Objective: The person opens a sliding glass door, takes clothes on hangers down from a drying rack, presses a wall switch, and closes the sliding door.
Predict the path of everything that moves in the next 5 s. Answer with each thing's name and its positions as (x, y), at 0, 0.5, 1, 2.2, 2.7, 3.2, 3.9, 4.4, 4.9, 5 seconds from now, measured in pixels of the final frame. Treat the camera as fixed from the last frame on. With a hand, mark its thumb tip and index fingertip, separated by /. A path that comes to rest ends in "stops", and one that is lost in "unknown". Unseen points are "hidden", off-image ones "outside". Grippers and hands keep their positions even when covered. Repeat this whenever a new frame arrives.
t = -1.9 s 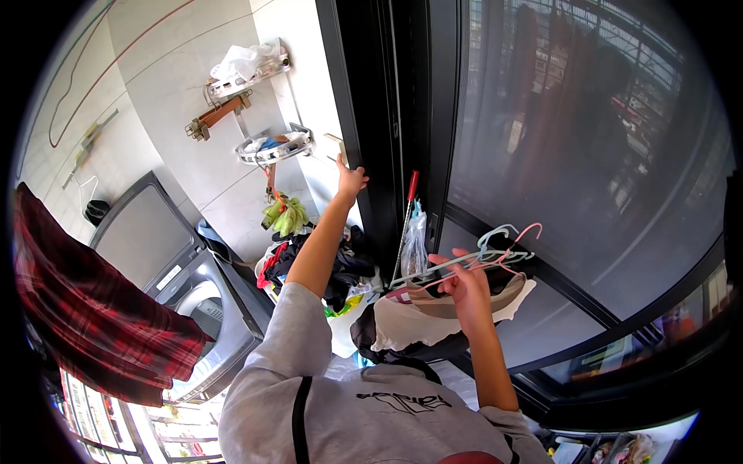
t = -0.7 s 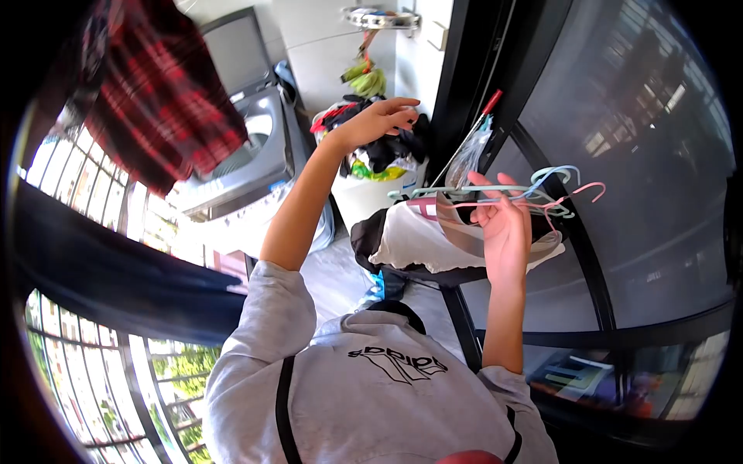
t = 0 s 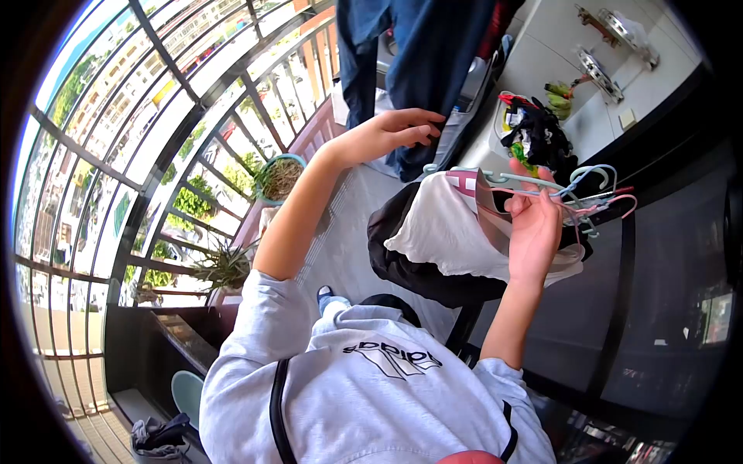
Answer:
bunch of hangers with white and black clothes: (459, 232) (268, 173) (280, 111) (440, 59) (458, 54) (449, 47) (449, 64) (461, 44) (475, 42) (471, 38)
left hand: (432, 126)/(443, 115) (222, 86)/(244, 77) (250, 55)/(270, 52) outside outside outside (499, 19)/(529, 11) (575, 31)/(602, 38) (576, 24)/(597, 23) (577, 28)/(597, 27)
right hand: (552, 187)/(545, 160) (330, 88)/(330, 74) (333, 38)/(342, 28) (476, 56)/(491, 61) (488, 58)/(504, 69) (478, 54)/(501, 65) (521, 51)/(538, 62) (537, 21)/(562, 48) (539, 18)/(567, 49) (534, 16)/(562, 44)

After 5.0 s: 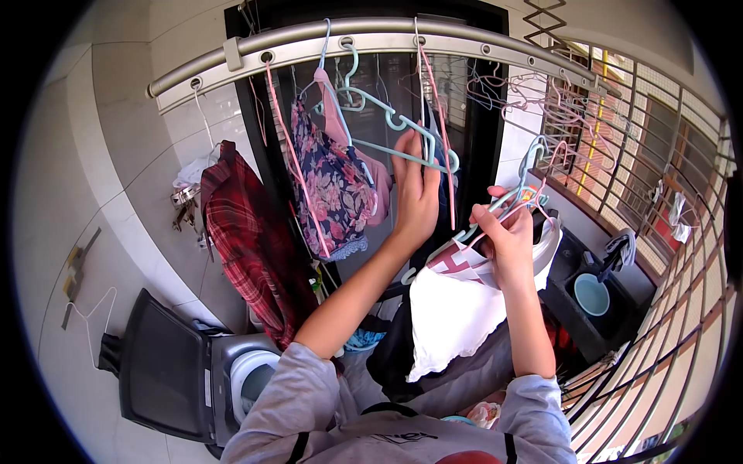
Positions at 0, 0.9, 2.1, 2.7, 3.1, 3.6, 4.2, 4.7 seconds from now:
bunch of hangers with white and black clothes: (467, 302) (456, 305) (467, 286) (479, 288) (486, 293) (459, 354) (366, 383) (363, 382)
blue jeans on a white hanger: (441, 215) (441, 215) (441, 215) (425, 201) (423, 213) (396, 287) (321, 383) (303, 412)
left hand: (433, 161)/(417, 132) (423, 157)/(428, 136) (440, 138)/(429, 109) (437, 100)/(429, 82) (437, 133)/(435, 105) (383, 266)/(393, 234) (346, 345)/(364, 321) (227, 292)/(239, 236)
right hand: (475, 210)/(489, 196) (479, 193)/(488, 182) (531, 181)/(511, 175) (514, 191)/(507, 183) (525, 216)/(524, 201) (488, 293)/(482, 273) (394, 319)/(386, 297) (389, 313)/(383, 288)

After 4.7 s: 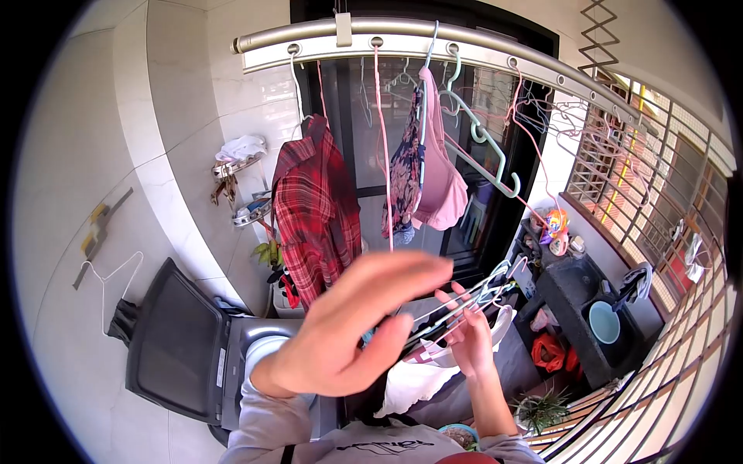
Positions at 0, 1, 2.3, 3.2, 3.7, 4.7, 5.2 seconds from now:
bunch of hangers with white and black clothes: (430, 371) (458, 352) (452, 364) (392, 359) (384, 351) (455, 364) (483, 339)
floral and pink garments on a blue hanger: (424, 168) (430, 174) (419, 294) (353, 296) (347, 289) hidden hidden
red plaid shirt on a white hanger: (316, 209) (316, 209) (316, 209) (313, 248) (311, 197) (433, 289) (473, 269)
left hand: (415, 265)/(434, 209) (424, 93)/(424, 83) (440, 334)/(445, 303) (290, 127)/(292, 128) (268, 92)/(286, 102) (452, 313)/(447, 312) (480, 291)/(477, 289)
right hand: (467, 306)/(457, 283) (492, 283)/(479, 257) (459, 302)/(454, 296) (385, 276)/(386, 271) (373, 268)/(376, 264) (461, 297)/(464, 295) (491, 281)/(491, 279)

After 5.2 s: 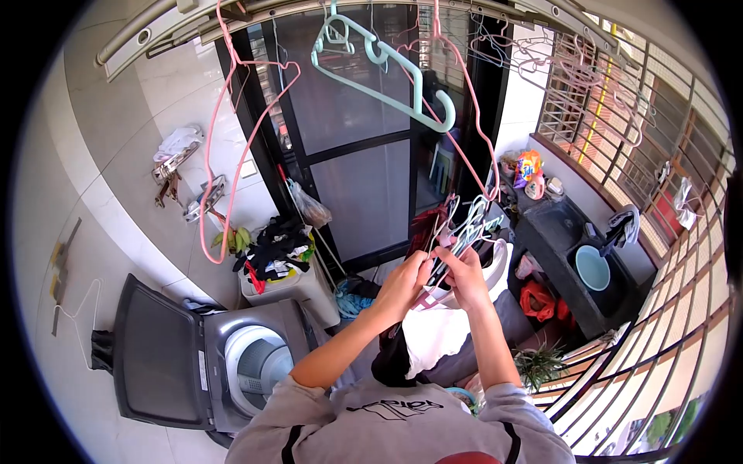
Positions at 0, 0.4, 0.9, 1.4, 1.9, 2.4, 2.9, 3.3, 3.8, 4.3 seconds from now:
bunch of hangers with white and black clothes: (441, 325) (418, 307) (405, 259) (395, 235) (370, 218) (363, 199) (357, 200) (365, 204) (368, 211) (374, 209)
red plaid shirt on a white hanger: (424, 232) (421, 239) (408, 204) (378, 227) (359, 207) (348, 205) (344, 196) (351, 202) (364, 201) (369, 201)
left hand: (429, 264)/(426, 260) (415, 263)/(414, 259) (395, 225)/(400, 221) (295, 187)/(288, 184) (260, 177)/(244, 172) (260, 173)/(243, 167) stops
right hand: (441, 249)/(441, 246) (422, 252)/(421, 251) (416, 210)/(415, 208) (405, 193)/(406, 191) (375, 177)/(378, 176) (362, 173)/(365, 172) (352, 167)/(355, 166) (363, 171)/(366, 170) (378, 174)/(380, 174) (385, 177)/(388, 176)

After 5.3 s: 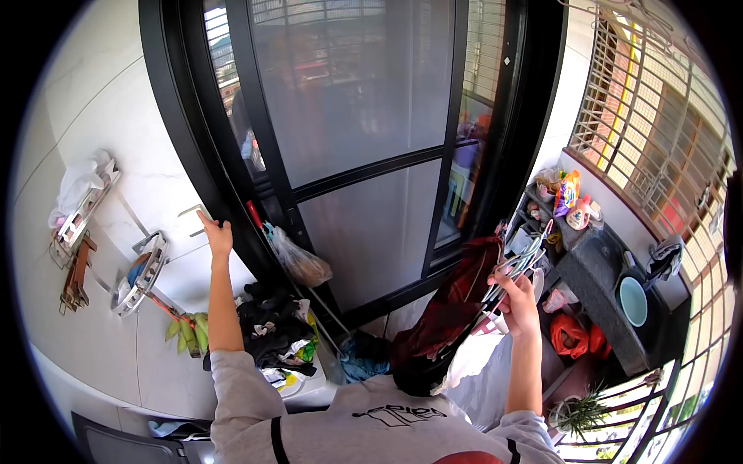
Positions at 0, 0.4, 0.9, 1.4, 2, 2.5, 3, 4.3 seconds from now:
bunch of hangers with white and black clothes: (474, 346) (464, 339) (400, 326) (343, 317) (346, 317) (360, 316) (367, 316) (586, 271)
red plaid shirt on a white hanger: (450, 307) (432, 306) (362, 300) (299, 289) (299, 290) (315, 289) (321, 291) (569, 249)
left hand: (227, 221)/(198, 209) (225, 224)/(198, 212) (226, 224)/(199, 210) (218, 230)/(202, 218) (222, 229)/(211, 217) (226, 226)/(218, 211) (228, 224)/(219, 209) (506, 214)/(507, 209)
right hand: (500, 275)/(499, 270) (490, 269)/(490, 265) (386, 247)/(391, 244) (326, 237)/(334, 232) (326, 236)/(333, 227) (340, 233)/(348, 225) (349, 231)/(357, 226) (585, 228)/(585, 234)

